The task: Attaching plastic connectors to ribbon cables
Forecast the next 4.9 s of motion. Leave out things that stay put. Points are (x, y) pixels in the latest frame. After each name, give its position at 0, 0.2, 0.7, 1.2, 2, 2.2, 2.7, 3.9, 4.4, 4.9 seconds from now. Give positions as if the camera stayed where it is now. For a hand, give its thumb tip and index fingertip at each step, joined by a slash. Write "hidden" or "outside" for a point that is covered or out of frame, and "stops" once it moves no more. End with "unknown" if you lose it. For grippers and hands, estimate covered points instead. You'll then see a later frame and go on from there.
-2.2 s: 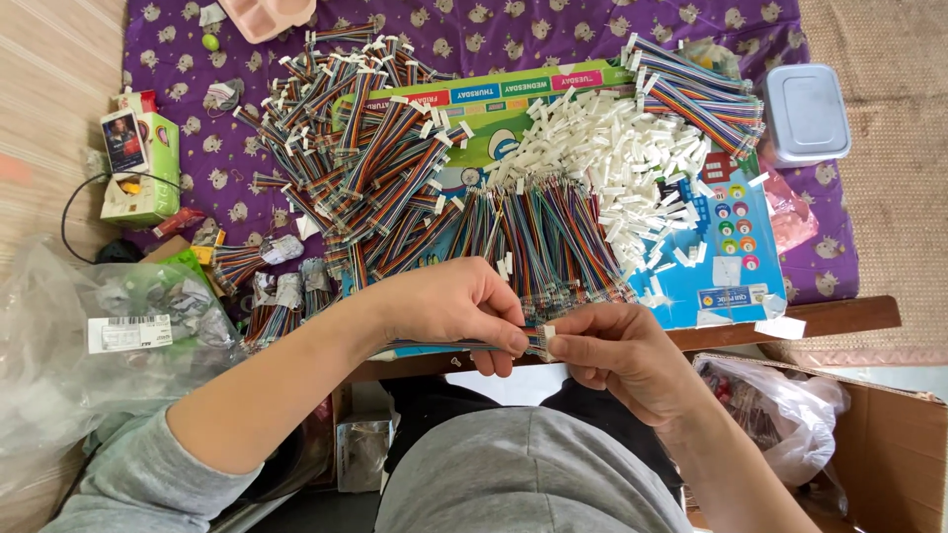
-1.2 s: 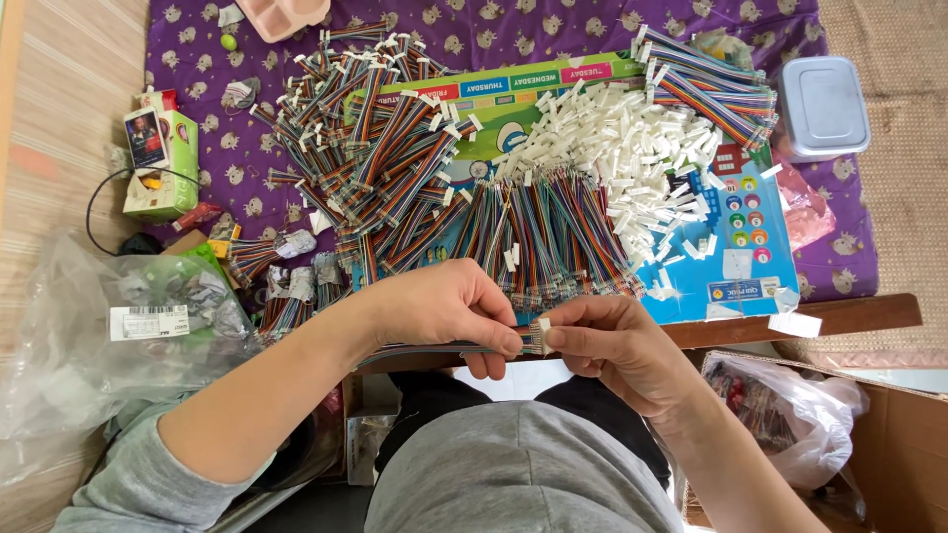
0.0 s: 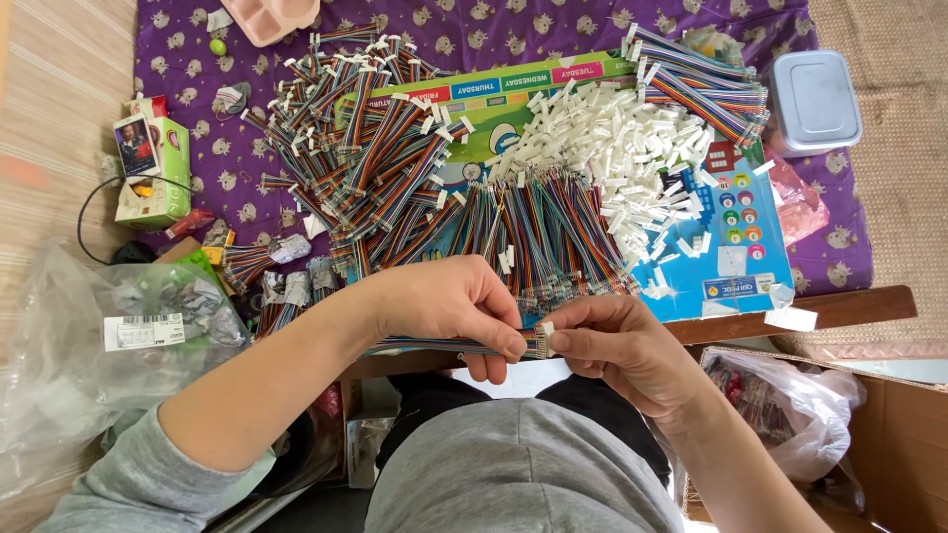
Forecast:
rainbow ribbon cable: (452, 345) (452, 346) (452, 343) (462, 334) (466, 336) (505, 316) (507, 313) hidden hidden hidden
white plastic connector: (548, 335) (547, 335) (548, 330) (546, 315) (535, 327) (537, 315) (535, 308) hidden hidden hidden
rainbow ribbon cable: hidden hidden hidden hidden hidden hidden hidden hidden (543, 233) (565, 241)
left hand: (520, 356)/(522, 361) (520, 357)/(521, 360) (523, 349)/(523, 356) (523, 334)/(523, 348) (512, 340)/(512, 361) (521, 333)/(512, 359) (511, 318)/(496, 333) (523, 272)/(533, 273) (554, 270)/(575, 258) (566, 274)/(558, 274)
right hand: (555, 346)/(547, 330) (555, 349)/(549, 331) (557, 343)/(547, 324) (548, 325)/(545, 312) (532, 334)/(528, 326) (536, 323)/(534, 315) (533, 319)/(532, 308) (627, 255)/(630, 274) (571, 287)/(566, 305) (597, 291)/(582, 316)

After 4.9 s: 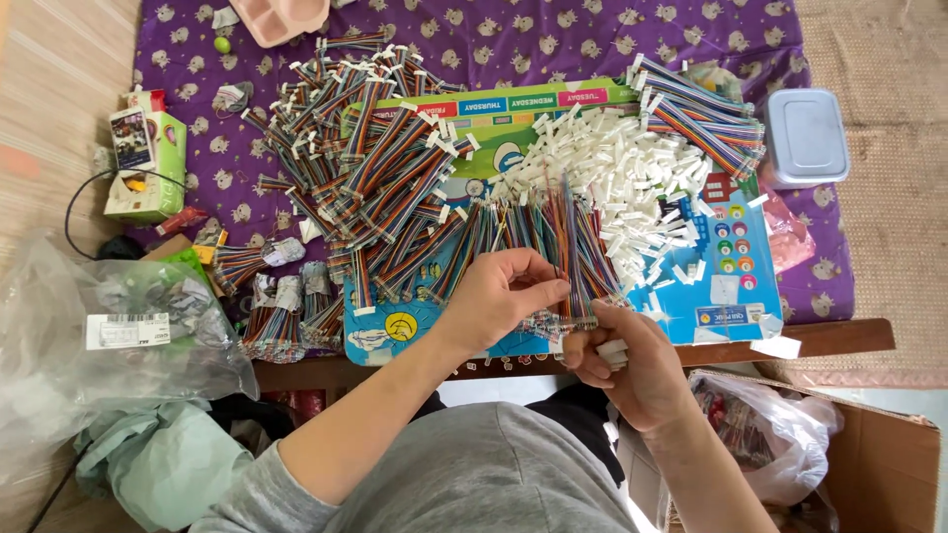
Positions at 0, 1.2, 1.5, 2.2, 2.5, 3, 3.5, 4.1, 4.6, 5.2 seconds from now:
rainbow ribbon cable: (572, 255) (513, 312) (524, 343) (517, 345) (516, 352) (505, 360) (493, 355) (474, 352) (485, 360) (482, 344)
white plastic connector: hidden hidden hidden hidden hidden hidden hidden (552, 301) (547, 321) (547, 306)
left hand: (572, 288)/(563, 287) (542, 248)/(552, 262) (572, 311)/(567, 317) (554, 313)/(553, 313) (560, 318)/(555, 321) (554, 315)/(550, 324) (545, 314)/(545, 320) (532, 329)/(537, 337) (548, 344)/(551, 353) (553, 336)/(554, 347)
right hand: (600, 305)/(585, 330) (574, 294)/(550, 295) (565, 261)/(549, 273) (566, 261)/(551, 295) (556, 257)/(550, 301) (548, 264)/(531, 293) (551, 270)/(531, 279) (558, 312)/(542, 289) (553, 325)/(546, 315) (556, 325)/(548, 308)

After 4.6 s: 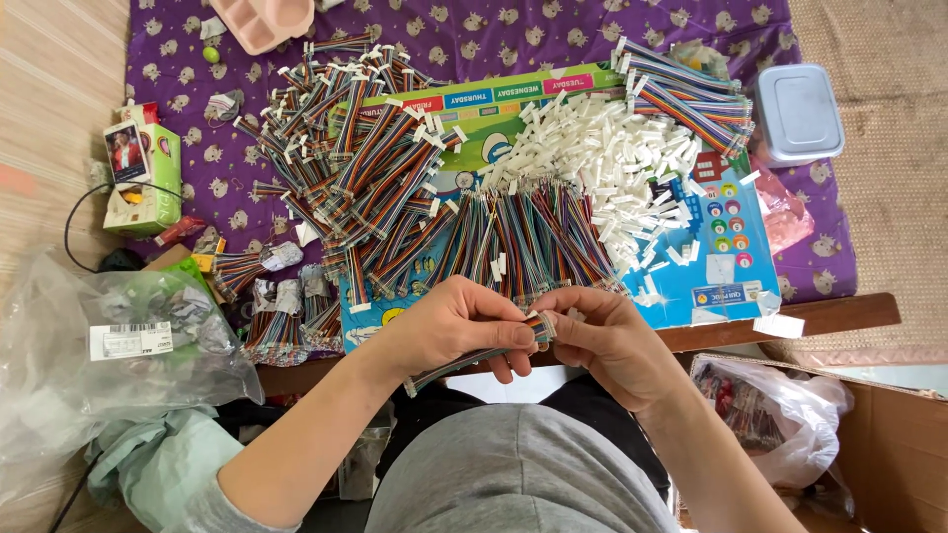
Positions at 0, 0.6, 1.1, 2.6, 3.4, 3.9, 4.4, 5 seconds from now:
rainbow ribbon cable: (474, 357) (470, 341) (455, 341) (463, 329) (505, 299) (398, 187) hidden hidden
white plastic connector: (535, 315) (535, 300) (554, 319) (546, 308) (543, 293) (438, 150) hidden hidden
left hand: (535, 338)/(538, 346) (538, 329)/(540, 340) (531, 336)/(527, 344) (526, 324)/(524, 345) (524, 304)/(509, 326) (431, 164)/(436, 150) (530, 263)/(535, 266) (566, 273)/(582, 271)
right hand: (541, 319)/(534, 309) (545, 319)/(537, 302) (562, 319)/(545, 304) (545, 320)/(543, 306) (544, 302)/(541, 295) (595, 275)/(603, 278) (592, 276)/(603, 268) (570, 271)/(593, 310)

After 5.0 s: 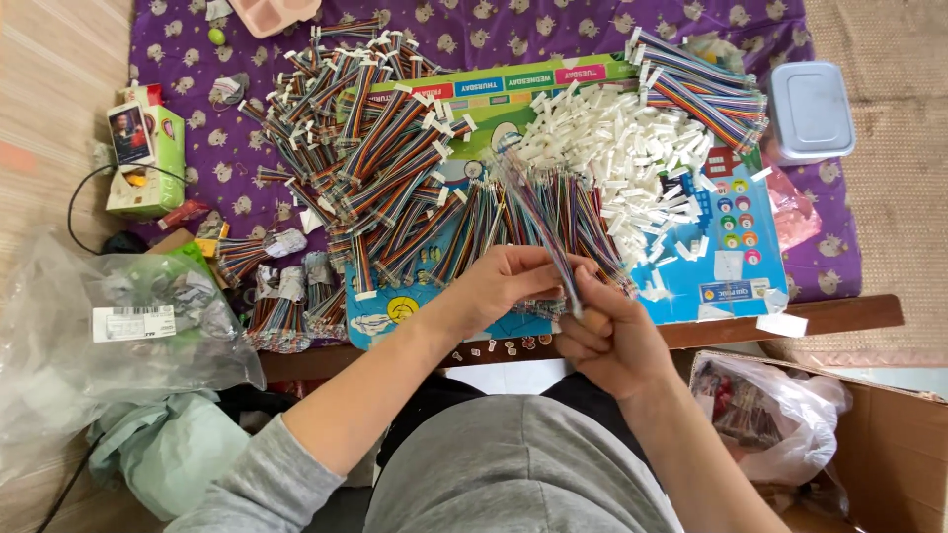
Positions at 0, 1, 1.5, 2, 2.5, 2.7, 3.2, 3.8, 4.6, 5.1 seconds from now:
rainbow ribbon cable: (542, 237) (518, 264) (524, 321) (521, 327) (519, 329) (513, 330) (507, 328) (499, 325) (485, 346) (462, 337)
white plastic connector: hidden hidden hidden hidden hidden hidden hidden hidden (539, 299) (561, 307)
left hand: (574, 267)/(590, 265) (518, 200)/(534, 202) (563, 287)/(568, 283) (563, 290)/(569, 285) (559, 291)/(565, 289) (557, 290)/(561, 289) (555, 282)/(558, 291) (555, 283)/(557, 288) (544, 328)/(549, 328) (534, 329)/(532, 332)
right hand: (578, 265)/(599, 305) (543, 347)/(542, 359) (564, 230)/(555, 272) (567, 235)/(558, 276) (576, 244)/(576, 293) (583, 238)/(579, 294) (582, 237)/(566, 292) (576, 252)/(558, 280) (551, 315)/(539, 273) (573, 315)/(557, 298)

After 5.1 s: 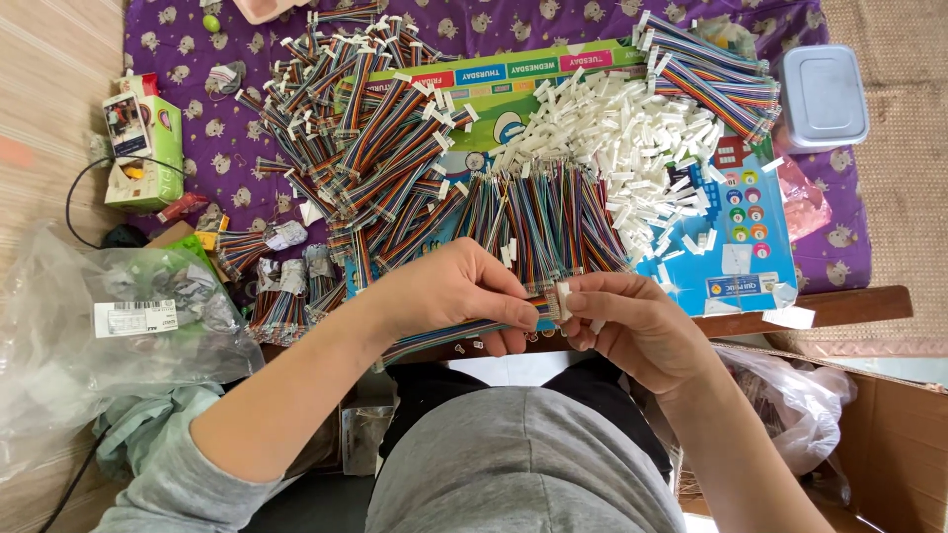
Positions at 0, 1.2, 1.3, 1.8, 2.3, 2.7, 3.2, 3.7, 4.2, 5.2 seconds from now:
rainbow ribbon cable: (462, 332) (456, 320) (454, 320) (452, 322) (451, 326) (448, 329) (448, 330) (450, 335) (456, 342) (471, 351)
white plastic connector: (563, 299) (561, 305) (559, 309) (558, 309) (555, 311) (555, 310) (557, 314) (561, 321) (572, 309) hidden
left hand: (535, 323)/(534, 326) (534, 322)/(539, 329) (535, 323)/(541, 331) (530, 330)/(534, 335) (530, 330)/(533, 338) (528, 330)/(532, 338) (529, 339)/(534, 341) (532, 343)/(537, 349) (534, 339)/(534, 339) (548, 343)/(551, 343)
right hand: (575, 307)/(559, 290) (572, 317)/(556, 296) (569, 320)/(555, 297) (567, 318)/(554, 297) (565, 321)/(552, 299) (566, 317)/(550, 299) (567, 320)/(553, 301) (568, 327)/(556, 313) (581, 313)/(566, 301) (572, 318)/(554, 312)

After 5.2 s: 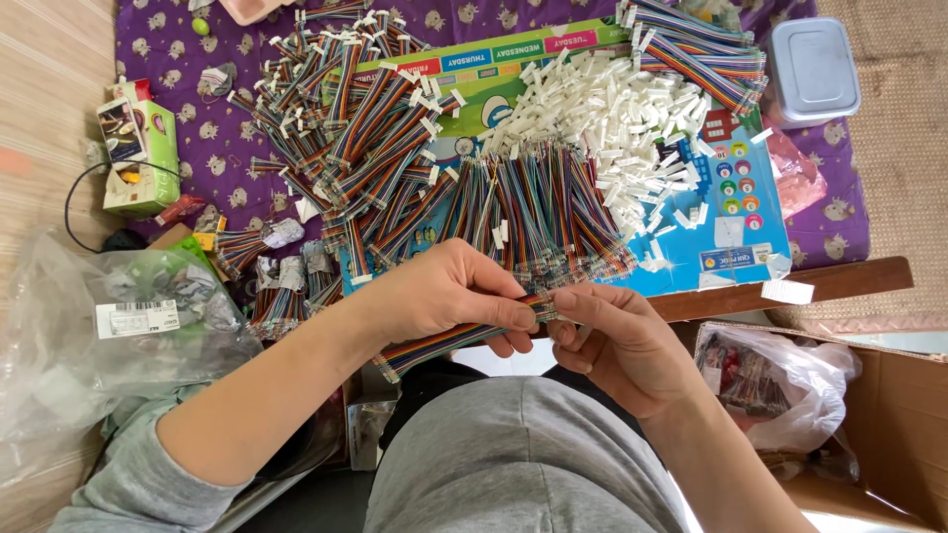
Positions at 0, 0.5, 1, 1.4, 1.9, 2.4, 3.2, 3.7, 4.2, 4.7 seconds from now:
white plastic connector: hidden hidden hidden hidden (537, 294) (536, 301) (554, 317) (549, 315) (544, 314) (544, 305)
left hand: (537, 325)/(541, 326) (534, 318)/(536, 321) (538, 320)/(540, 327) (529, 300)/(529, 317) (539, 327)/(543, 334) (538, 327)/(543, 333) (534, 334)/(528, 342) (528, 332)/(528, 339) (524, 334)/(525, 341) (525, 321)/(526, 341)
right hand: (562, 301)/(544, 297) (556, 290)/(537, 289) (545, 290)/(535, 285) (571, 279)/(539, 266) (553, 303)/(540, 255) (551, 322)/(538, 292) (563, 318)/(548, 305) (555, 320)/(543, 303) (547, 317)/(540, 304) (539, 311)/(540, 303)

